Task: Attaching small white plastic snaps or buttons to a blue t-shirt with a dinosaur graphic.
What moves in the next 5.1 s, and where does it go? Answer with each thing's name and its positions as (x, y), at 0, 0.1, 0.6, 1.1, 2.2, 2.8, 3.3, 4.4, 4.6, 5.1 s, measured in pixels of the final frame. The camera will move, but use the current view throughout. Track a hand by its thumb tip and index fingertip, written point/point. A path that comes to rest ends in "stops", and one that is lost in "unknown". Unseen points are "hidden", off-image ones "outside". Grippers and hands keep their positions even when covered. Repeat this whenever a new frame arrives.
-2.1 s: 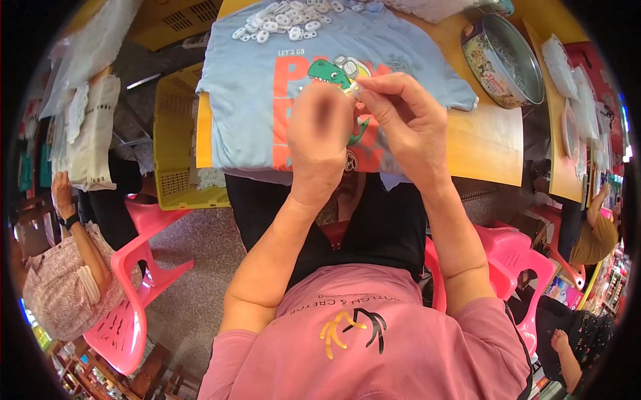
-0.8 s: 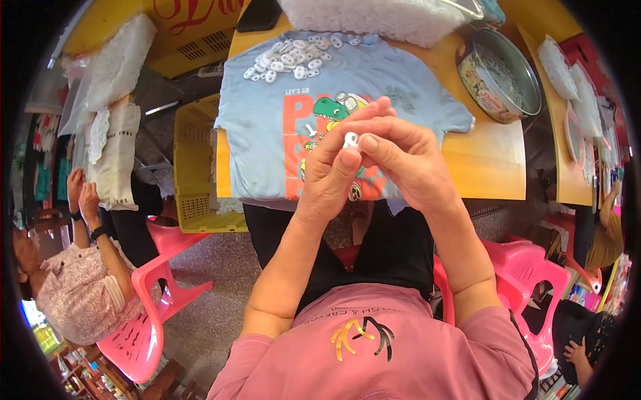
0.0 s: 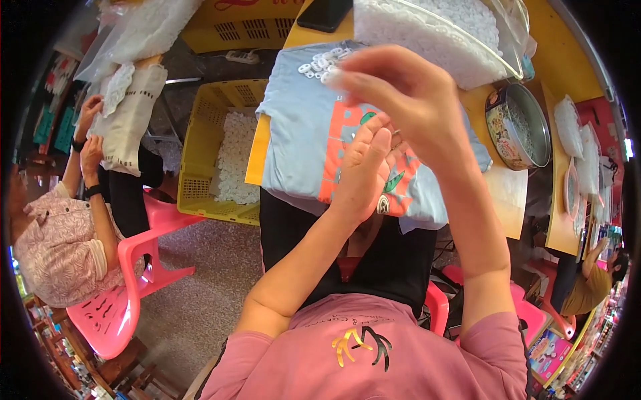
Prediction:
small white plastic cord lock: (332, 78) (244, 94) hidden hidden hidden hidden hidden hidden hidden hidden
small white plastic plunger: hidden hidden hidden (393, 101) (398, 139) (410, 159) (407, 157) (408, 156) (410, 155) (408, 147)
left hand: (381, 128)/(391, 109) (384, 130)/(394, 111) (381, 131)/(396, 118) (380, 132)/(381, 115) (395, 144)/(396, 140) (405, 161)/(405, 158) (402, 161)/(402, 157) (402, 160)/(404, 154) (403, 157)/(404, 151) (405, 149)/(405, 146)
right hand: (347, 79)/(340, 71) (309, 57)/(300, 53) (372, 87)/(372, 80) (401, 99)/(396, 104) (410, 151)/(407, 140) (417, 167)/(415, 165) (452, 157)/(453, 153) (443, 152)/(444, 146) (435, 149)/(438, 143) (422, 153)/(420, 146)

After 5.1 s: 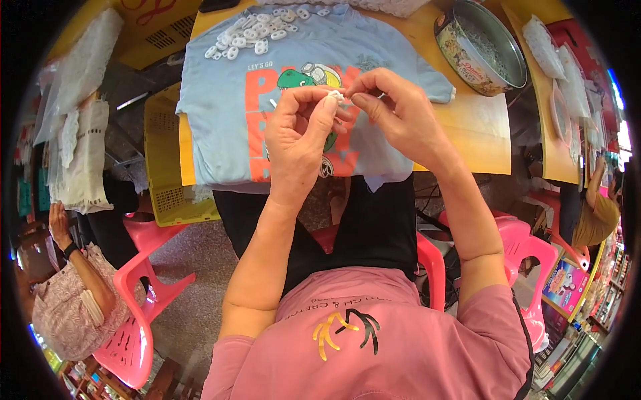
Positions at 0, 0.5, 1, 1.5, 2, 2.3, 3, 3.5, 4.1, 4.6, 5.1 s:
tiny metal spring: (349, 97) (343, 93) (340, 79) (338, 90) (335, 89) (334, 90) (333, 89) (332, 90) (336, 92) (339, 93) (344, 100)
right hand: (358, 98)/(355, 91) (351, 89)/(347, 78) (350, 82)/(345, 71) (347, 88)/(338, 88) (344, 87)/(335, 89) (346, 87)/(336, 88) (346, 87)/(335, 87) (344, 88)/(334, 90) (344, 89)/(337, 90) (349, 88)/(349, 87) (354, 98)/(354, 101)

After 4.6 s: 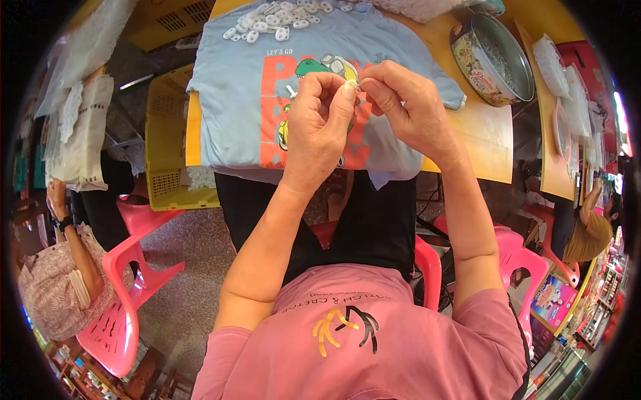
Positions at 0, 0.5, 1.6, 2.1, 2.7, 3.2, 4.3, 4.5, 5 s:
small white plastic plunger: (352, 85) (357, 89) (343, 82) (346, 87) (349, 88) (349, 90) (335, 82) stops
white oval plastic cord lock shell: hidden hidden hidden hidden hidden hidden (298, 31) (326, 38) (359, 67)
left hand: (351, 89)/(348, 90) (352, 92)/(356, 98) (340, 86)/(344, 90) (343, 92)/(347, 97) (344, 93)/(348, 100) (347, 95)/(348, 101) (333, 87)/(339, 93) (327, 87)/(332, 91) (327, 85)/(335, 90)
right hand: (370, 82)/(369, 82) (373, 92)/(373, 95) (377, 85)/(371, 99) (364, 94)/(367, 99) (367, 90)/(369, 106) (361, 92)/(366, 98) (306, 31)/(300, 21) (334, 34)/(327, 34) (376, 63)/(353, 57)

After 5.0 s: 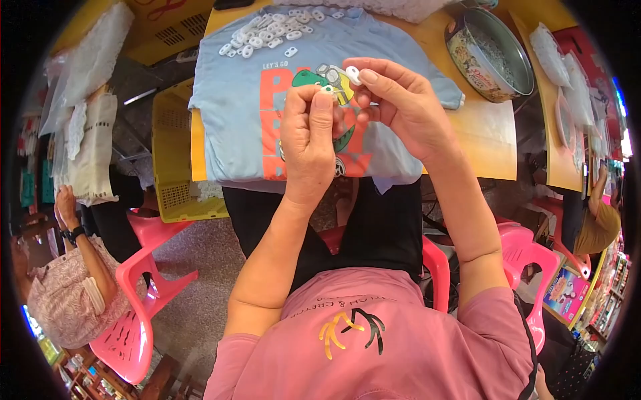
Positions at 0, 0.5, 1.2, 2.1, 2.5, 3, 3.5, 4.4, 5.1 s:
small white plastic plunger: (327, 90) (327, 89) (331, 89) (334, 87) (327, 87) (324, 85) (328, 87) (310, 88) (322, 102)
white oval plastic cord lock shell: (354, 75) (350, 81) (344, 94) (352, 75) (345, 77) (341, 79) (332, 78) (314, 82) (326, 91)
left hand: (323, 96)/(332, 100) (323, 95)/(328, 97) (326, 95)/(331, 97) (331, 94)/(335, 95) (327, 93)/(332, 95) (325, 93)/(327, 93) (328, 95)/(331, 95) (310, 97)/(315, 101) (306, 107)/(299, 75)
right hand: (369, 71)/(347, 65) (365, 83)/(347, 75) (352, 99)/(346, 83) (368, 76)/(357, 65) (360, 78)/(351, 68) (351, 85)/(349, 72) (347, 85)/(342, 72) (326, 93)/(326, 82) (340, 89)/(326, 78)

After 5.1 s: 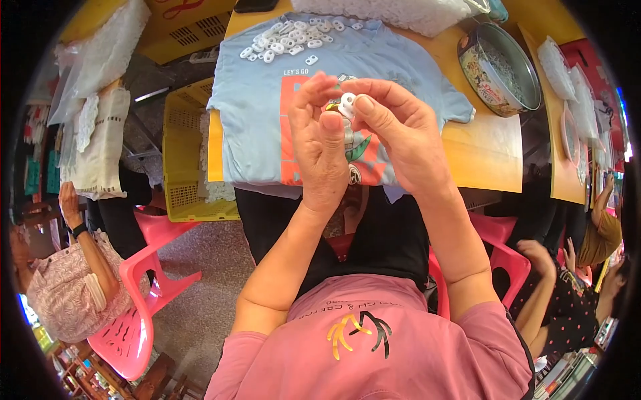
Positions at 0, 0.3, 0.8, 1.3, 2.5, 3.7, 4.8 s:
small white plastic plunger: (344, 111) (337, 124) hidden hidden hidden hidden hidden
white oval plastic cord lock shell: (349, 101) (340, 114) (344, 124) (273, 55) hidden hidden hidden
small white plastic plunger: (311, 60) (311, 60) (311, 60) hidden (355, 95) (353, 110) (359, 107)
left hand: (330, 115)/(321, 83) (333, 133)/(343, 71) (346, 138)/(365, 102) (303, 96)/(331, 67) (350, 100)/(349, 92) (346, 114)/(348, 105) (351, 110)/(353, 102)
right hand: (363, 100)/(348, 88) (356, 112)/(336, 101) (364, 124)/(344, 115) (287, 55)/(280, 48) (364, 99)/(364, 97) (425, 111)/(428, 104) (431, 113)/(432, 108)

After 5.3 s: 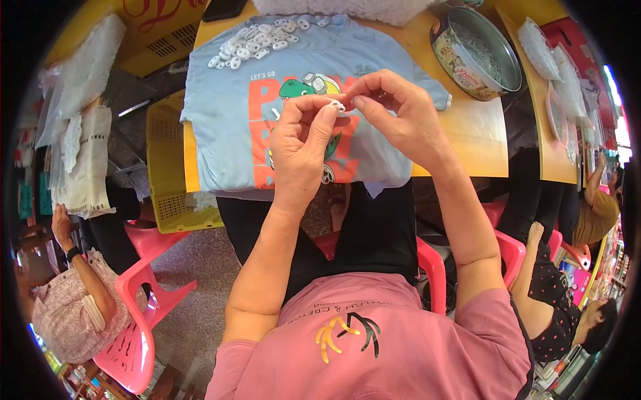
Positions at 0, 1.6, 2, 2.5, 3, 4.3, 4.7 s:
left hand: (329, 107)/(332, 100) (335, 110)/(330, 107) (331, 108)/(328, 108) (334, 103)/(335, 100) (340, 112)/(340, 112) (342, 116)/(342, 117) (330, 106)/(331, 108)
right hand: (360, 102)/(356, 94) (349, 103)/(348, 102) (346, 103)/(349, 105) (350, 93)/(353, 91) (348, 107)/(354, 109) (356, 114)/(361, 113) (357, 96)/(358, 93)

